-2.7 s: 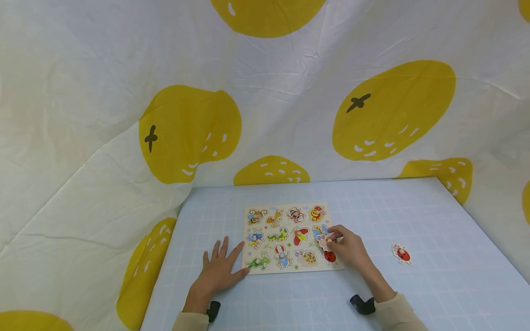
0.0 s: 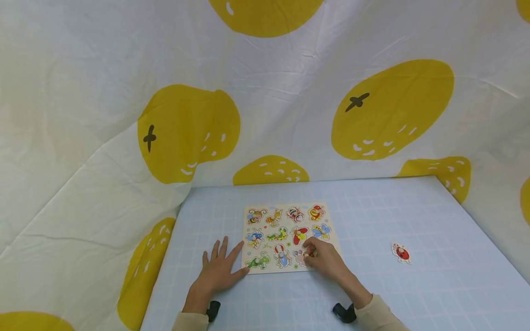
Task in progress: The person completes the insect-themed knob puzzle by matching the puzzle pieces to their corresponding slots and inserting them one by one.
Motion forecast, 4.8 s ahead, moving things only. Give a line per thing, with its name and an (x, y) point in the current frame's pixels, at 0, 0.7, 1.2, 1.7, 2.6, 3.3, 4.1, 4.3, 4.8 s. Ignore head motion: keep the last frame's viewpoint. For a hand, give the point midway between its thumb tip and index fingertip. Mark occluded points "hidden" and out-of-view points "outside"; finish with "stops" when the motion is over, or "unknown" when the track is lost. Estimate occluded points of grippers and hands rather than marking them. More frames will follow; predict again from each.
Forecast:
right hand: (303, 256) (305, 252) (317, 244) (337, 240) (381, 235) (402, 241) (405, 248) (405, 248) (399, 248)

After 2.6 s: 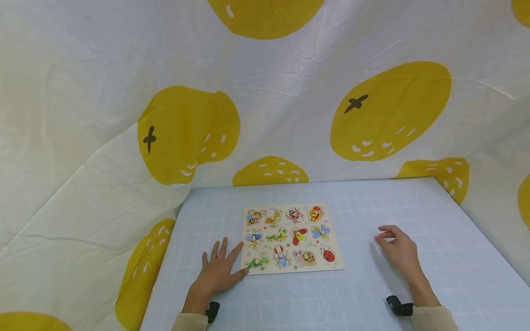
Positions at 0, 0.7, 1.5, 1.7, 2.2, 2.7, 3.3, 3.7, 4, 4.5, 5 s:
red ladybug puzzle piece: (400, 253) (400, 253) (400, 251) (399, 251) (393, 251) (370, 247) (348, 247) (337, 249) (330, 252) (327, 254) hidden
right hand: (380, 235) (401, 242) (404, 248) (404, 249) (398, 248) (373, 246) (349, 245) (338, 247) (330, 249) (325, 251) unknown

